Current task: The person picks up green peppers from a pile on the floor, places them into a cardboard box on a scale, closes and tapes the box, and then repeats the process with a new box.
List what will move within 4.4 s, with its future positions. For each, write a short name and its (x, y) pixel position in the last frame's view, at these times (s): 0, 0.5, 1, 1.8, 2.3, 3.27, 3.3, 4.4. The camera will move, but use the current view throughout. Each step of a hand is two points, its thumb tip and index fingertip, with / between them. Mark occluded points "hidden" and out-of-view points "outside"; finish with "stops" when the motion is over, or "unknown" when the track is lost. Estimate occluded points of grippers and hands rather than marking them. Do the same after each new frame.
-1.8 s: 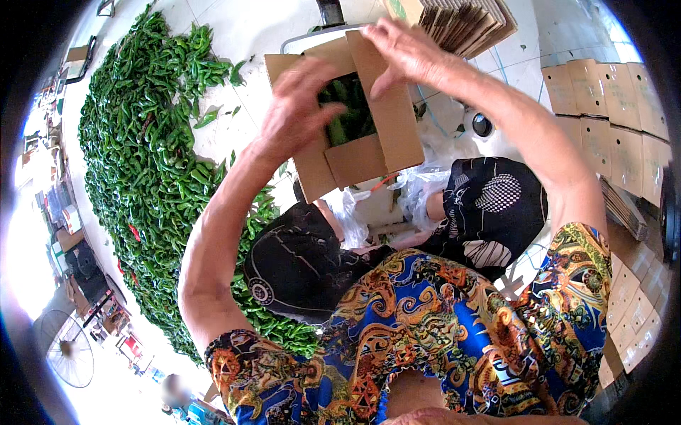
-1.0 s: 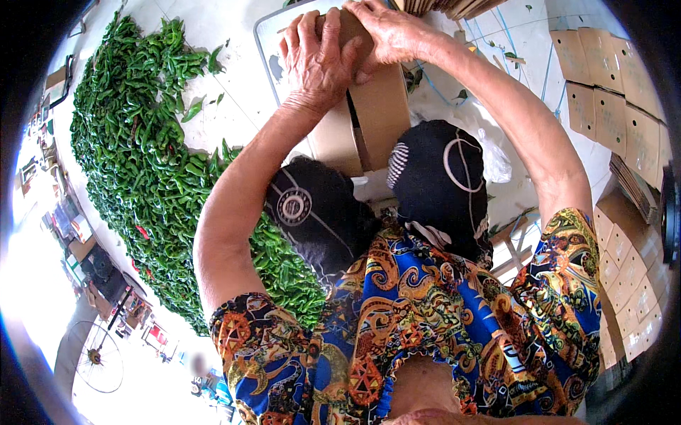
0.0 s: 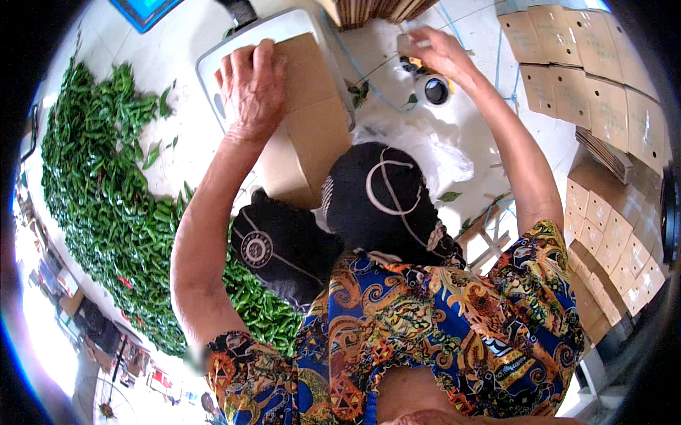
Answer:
yellow tape dispenser with tape roll: (428, 79) (415, 80) (422, 57) (309, 117) (314, 114) (316, 128) (315, 128) (363, 112)
left hand: (282, 61)/(274, 41) (269, 68)/(264, 43) (329, 48)/(329, 40) (201, 146)/(213, 153) (242, 127)/(247, 134) (311, 60)/(288, 21) (311, 60)/(291, 24) (273, 52)/(269, 50)
right hand: (404, 56)/(410, 32) (425, 94)/(434, 82) (415, 92)/(434, 47) (340, 133)/(318, 88) (342, 126)/(314, 91) (346, 134)/(316, 97) (345, 135)/(317, 98) (393, 121)/(378, 90)

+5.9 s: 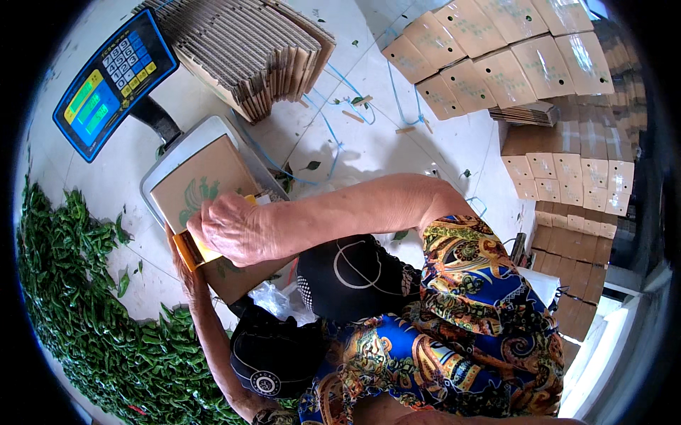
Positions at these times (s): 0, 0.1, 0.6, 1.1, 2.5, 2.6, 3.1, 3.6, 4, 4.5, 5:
cardboard box with green vegetable print: (218, 212) (217, 212) (229, 218) (230, 218) (194, 240) (192, 240) (191, 241) (192, 237) (191, 237) (192, 238) (261, 186)
yellow tape dispenser with tape roll: (208, 240) (206, 240) (278, 185) (300, 171) (235, 202) (257, 190) (245, 201) (285, 184) (273, 186) (264, 170) (241, 129)
left hand: (181, 239)/(170, 219) (182, 242)/(171, 222) (183, 229)/(175, 217) (192, 237)/(180, 224) (155, 209)/(129, 205) (154, 211)/(131, 205) (188, 189)/(152, 176) (182, 195)/(150, 178) (185, 192)/(150, 176) (158, 208)/(127, 196) (277, 213)/(255, 174)
right hand: (227, 241)/(215, 222) (229, 238)/(217, 219) (304, 178)/(288, 162) (318, 173)/(303, 154) (259, 191)/(238, 174) (272, 186)/(251, 166) (267, 200)/(250, 179) (303, 190)/(292, 167) (296, 188)/(279, 171) (283, 175)/(276, 155) (239, 143)/(234, 124)

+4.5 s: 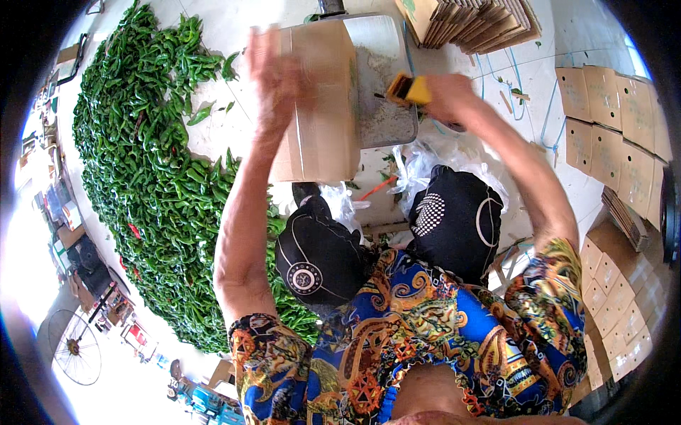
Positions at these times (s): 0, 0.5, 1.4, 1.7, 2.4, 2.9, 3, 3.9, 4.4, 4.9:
cardboard box with green vegetable print: (312, 103) (405, 101) (359, 123) (343, 115) (355, 109) (355, 109) (355, 109) (355, 109) (349, 113) (357, 110)
yellow tape dispenser with tape roll: (410, 90) (427, 41) (415, 76) (441, 111) (390, 100) (362, 105) (355, 111) (336, 109) (346, 109) (355, 105)
left hand: (295, 59)/(266, 33) (404, 133)/(409, 87) (286, 162)/(309, 144) (256, 104)/(272, 96) (273, 114)/(304, 92) (302, 114)/(317, 116) (293, 117)/(306, 118) (270, 121)/(280, 124) (312, 108)/(314, 110) (322, 111)/(315, 101)
right hand: (425, 106)/(428, 85) (423, 50)/(418, 33) (416, 77)/(411, 66) (449, 114)/(431, 92) (398, 143)/(397, 81) (378, 138)/(368, 82) (379, 137)/(365, 87) (366, 118)/(340, 82) (374, 119)/(349, 83) (384, 117)/(357, 80)

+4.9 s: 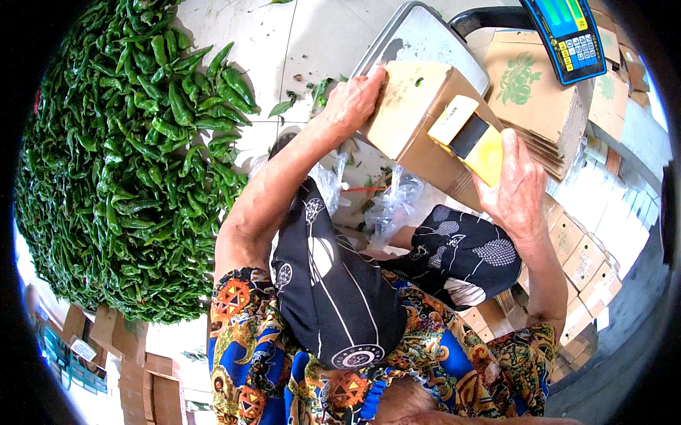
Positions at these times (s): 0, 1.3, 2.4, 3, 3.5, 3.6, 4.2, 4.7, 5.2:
cardboard box with green vegetable print: (431, 127) (454, 143) (448, 140) (415, 118) (429, 120) (428, 116) (418, 114) stops
yellow tape dispenser with tape roll: (468, 140) (464, 137) (488, 179) (448, 162) (442, 156) (436, 154) (436, 170) (443, 155) (487, 182)
left hand: (375, 90)/(377, 76) (455, 54)/(444, 38) (423, 39)/(409, 31) (440, 90)/(450, 63) (472, 133)/(488, 112) (472, 131)/(487, 111) (470, 131)/(485, 111) (472, 131)/(487, 111) (428, 16)/outside
right hand: (480, 168)/(500, 136) (482, 166)/(503, 139) (487, 195)/(505, 179) (443, 178)/(466, 163) (438, 169)/(461, 154) (436, 170)/(459, 155) (440, 184)/(452, 171) (427, 149)/(426, 140) (487, 184)/(482, 165)

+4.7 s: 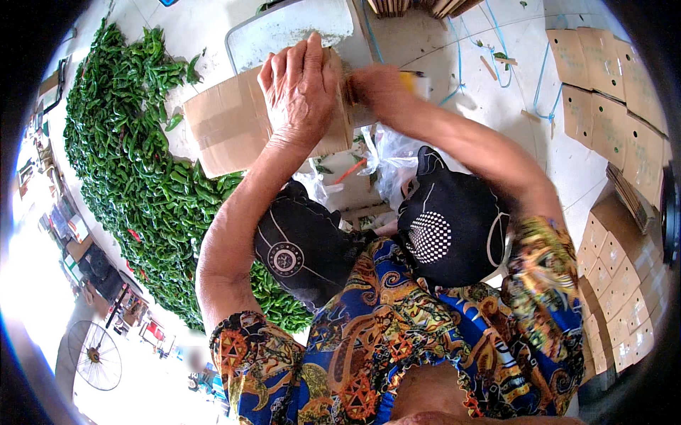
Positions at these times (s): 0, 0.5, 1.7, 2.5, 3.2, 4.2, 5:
cardboard box with green vegetable print: (268, 115) (269, 115) (300, 105) (284, 109) (352, 90) (266, 117) (290, 104)
yellow tape dispenser with tape roll: (402, 85) (427, 82) (430, 69) (378, 57) (367, 15) (349, 73) (412, 49)
left hand: (328, 65)/(319, 35) (185, 90)/(173, 78) (227, 95)/(240, 79) (241, 153)/(250, 135) (278, 66)/(290, 65) (191, 99)/(262, 69) (321, 130)/(318, 94)
right hand: (378, 94)/(371, 88) (410, 89)/(416, 66) (441, 75)/(422, 57) (378, 49)/(367, 39) outside (365, 120)/(364, 50) (403, 93)/(427, 36)

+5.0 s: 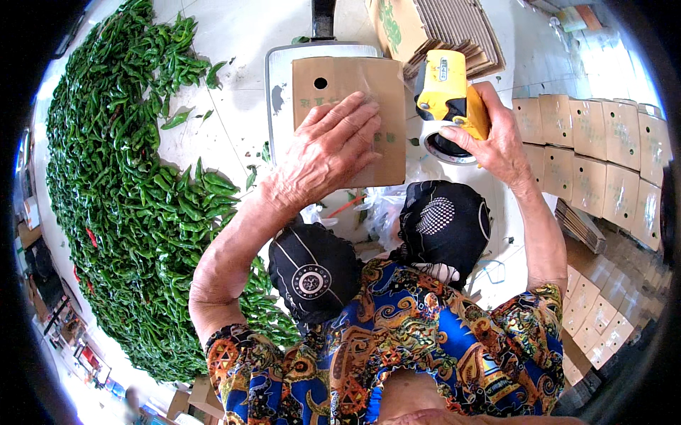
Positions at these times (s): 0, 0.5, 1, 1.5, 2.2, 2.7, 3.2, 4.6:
yellow tape dispenser with tape roll: (452, 104) (428, 113) (429, 144) (417, 133) (422, 118) (431, 112) (433, 114) (436, 120)
left hand: (366, 151)/(377, 121) (356, 140)/(369, 93) (371, 126)/(368, 128) (332, 120)/(339, 120) (238, 120)/(249, 127) (219, 116)/(234, 123) (260, 114)/(265, 118) (291, 81)/(299, 80)
right hand: (443, 132)/(461, 98) (423, 141)/(439, 109) (436, 170)/(444, 123) (433, 162)/(440, 116) (444, 143)/(444, 100) (452, 140)/(453, 92) (452, 141)/(451, 95) (445, 142)/(449, 104)

